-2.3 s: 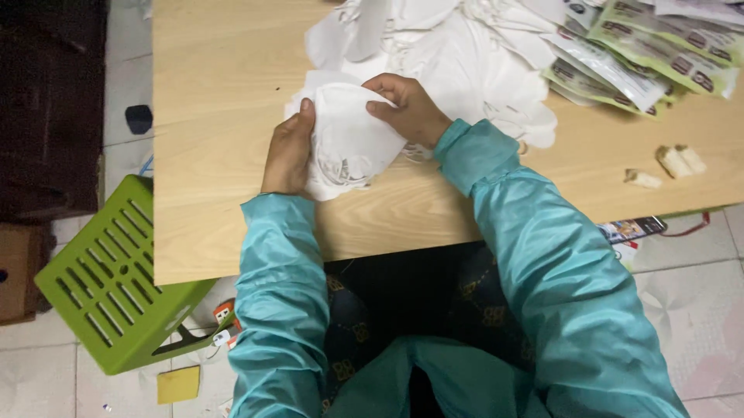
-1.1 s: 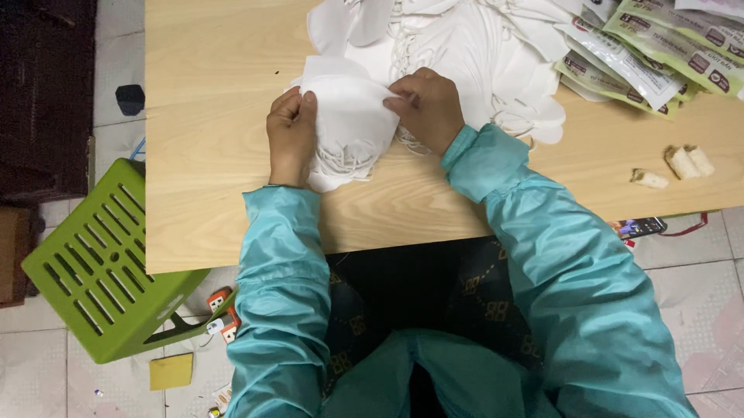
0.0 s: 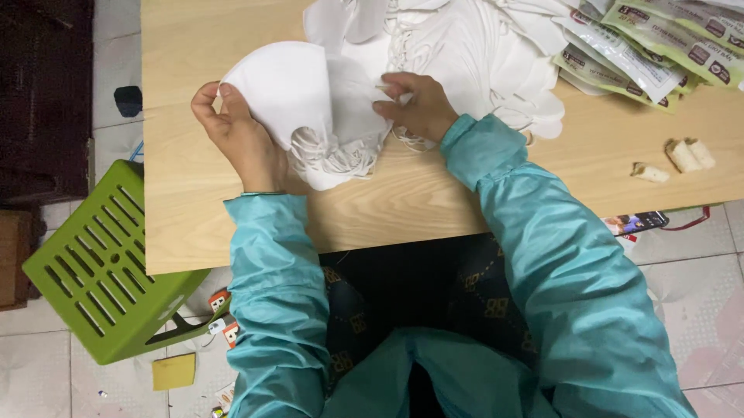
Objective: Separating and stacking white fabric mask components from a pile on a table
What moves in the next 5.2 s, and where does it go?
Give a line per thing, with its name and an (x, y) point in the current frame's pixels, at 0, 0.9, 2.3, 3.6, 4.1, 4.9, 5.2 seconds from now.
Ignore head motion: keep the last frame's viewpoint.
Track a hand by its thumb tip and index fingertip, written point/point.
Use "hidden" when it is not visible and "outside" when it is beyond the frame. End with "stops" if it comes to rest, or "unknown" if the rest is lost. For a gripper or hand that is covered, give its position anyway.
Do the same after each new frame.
stack of white fabric masks: (282, 93) (249, 95) (378, 126) (272, 86) (291, 92) (288, 88) (285, 90)
left hand: (225, 89)/(222, 92) (178, 110)/(165, 105) (346, 99)/(360, 92) (248, 105)/(215, 80) (275, 89)/(284, 82) (247, 91)/(227, 77) (244, 98)/(244, 74)
right hand: (377, 104)/(386, 77) (407, 51)/(414, 45) (409, 88)/(410, 89) (387, 110)/(395, 92) (406, 67)/(414, 62) (386, 113)/(394, 105) (427, 63)/(425, 59)

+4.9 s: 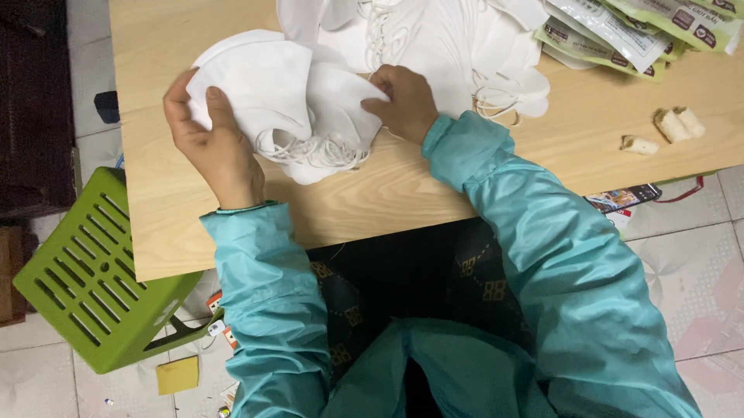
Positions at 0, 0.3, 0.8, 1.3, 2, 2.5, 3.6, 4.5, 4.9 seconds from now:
stack of white fabric masks: (256, 84) (253, 86) (308, 112) (301, 92) (302, 92) (300, 95) (372, 113) stops
stack of white fabric masks: hidden hidden hidden hidden (379, 135) (397, 161) (382, 133) (368, 132) (407, 147)
left hand: (212, 90)/(189, 76) (210, 98)/(208, 73) (281, 90)/(281, 87) (256, 93)/(249, 68) (342, 105)/(351, 105) (257, 85)/(231, 70) (349, 114)/(348, 104) (339, 112)/(344, 99) (365, 115)/(380, 112)
right hand: (365, 103)/(372, 94) (401, 48)/(398, 44) (383, 75)/(379, 74) (431, 83)/(447, 50) (387, 108)/(391, 99) (398, 160)/(414, 125) (436, 87)/(453, 64) (460, 96)/(461, 87) (419, 112)/(421, 106)

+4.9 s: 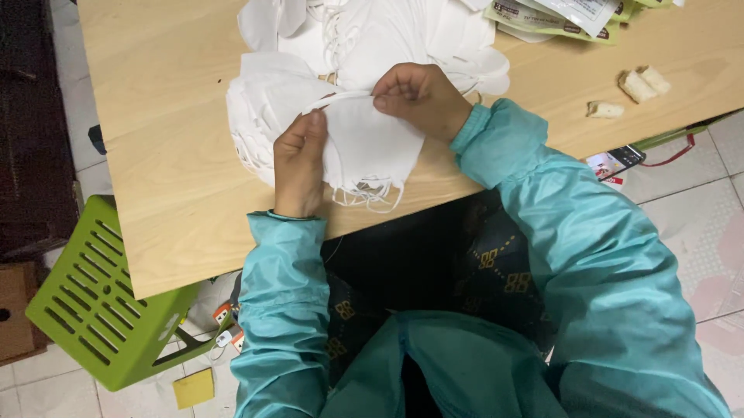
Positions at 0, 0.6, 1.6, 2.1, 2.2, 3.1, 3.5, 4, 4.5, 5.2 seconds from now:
stack of white fabric masks: (366, 139) (364, 144) (355, 134) (358, 136) (358, 137) (374, 145) (388, 160) (393, 152) (384, 139) (380, 137)
left hand: (318, 113)/(335, 108) (313, 114)/(324, 110) (309, 112)/(322, 110) (316, 119)/(319, 120) (315, 118)/(320, 118) (337, 115)/(342, 117) (358, 134)/(353, 137) (360, 133)/(356, 125) (338, 118)/(343, 111) (319, 116)/(329, 116)
right hand: (374, 104)/(375, 97) (384, 115)/(374, 105) (385, 120)/(382, 113) (387, 109)/(383, 92) (387, 109)/(385, 94) (400, 111)/(396, 111) (392, 92)/(410, 69) (452, 17)/(459, 1) (407, 94)/(411, 92) (418, 86)/(421, 84)

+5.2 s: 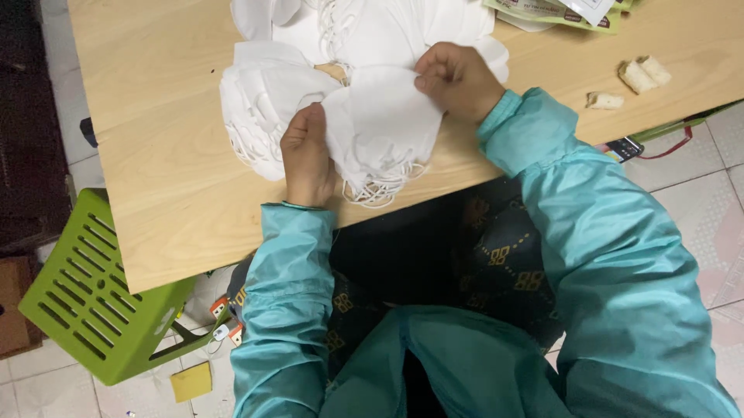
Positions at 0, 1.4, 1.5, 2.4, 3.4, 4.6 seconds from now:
stack of white fabric masks: (378, 130) (380, 137) (375, 134) (383, 140) (392, 140) (382, 135)
small bunch of white masks: hidden hidden hidden (498, 71) (529, 88) (529, 88)
left hand: (316, 109)/(326, 108) (344, 113)/(345, 106) (332, 111)/(333, 104) (341, 114)/(342, 112) (359, 124)/(366, 113) (343, 129)/(351, 117)
right hand: (416, 78)/(420, 76) (391, 97)/(391, 93) (407, 86)/(405, 84) (534, 85)/(533, 87) (596, 80)/(606, 66) (423, 60)/(428, 63)

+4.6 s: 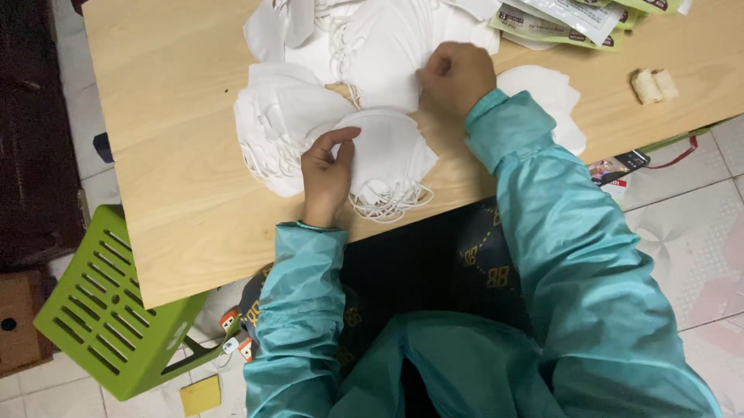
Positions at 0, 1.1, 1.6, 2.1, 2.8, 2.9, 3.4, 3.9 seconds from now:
stack of white fabric masks: (387, 151) (377, 147) (378, 149) (381, 149) (387, 171) (387, 171) (387, 171) (379, 149)
white fabric mask: hidden hidden (385, 55) (387, 57) (351, 144) (333, 138) (316, 141) (309, 132)
left hand: (348, 144)/(356, 132) (318, 134)/(340, 120) (339, 136)/(340, 130) (342, 138)/(344, 123) (333, 133)/(325, 122) (312, 128)/(298, 114) (284, 131)/(237, 107) (268, 132)/(273, 117)
right hand: (426, 76)/(430, 79) (400, 114)/(404, 117) (400, 81)/(416, 60) (417, 57)/(422, 46) (375, 139)/(382, 126) (378, 119)/(387, 111) (376, 135)/(382, 118) (385, 118)/(385, 108)

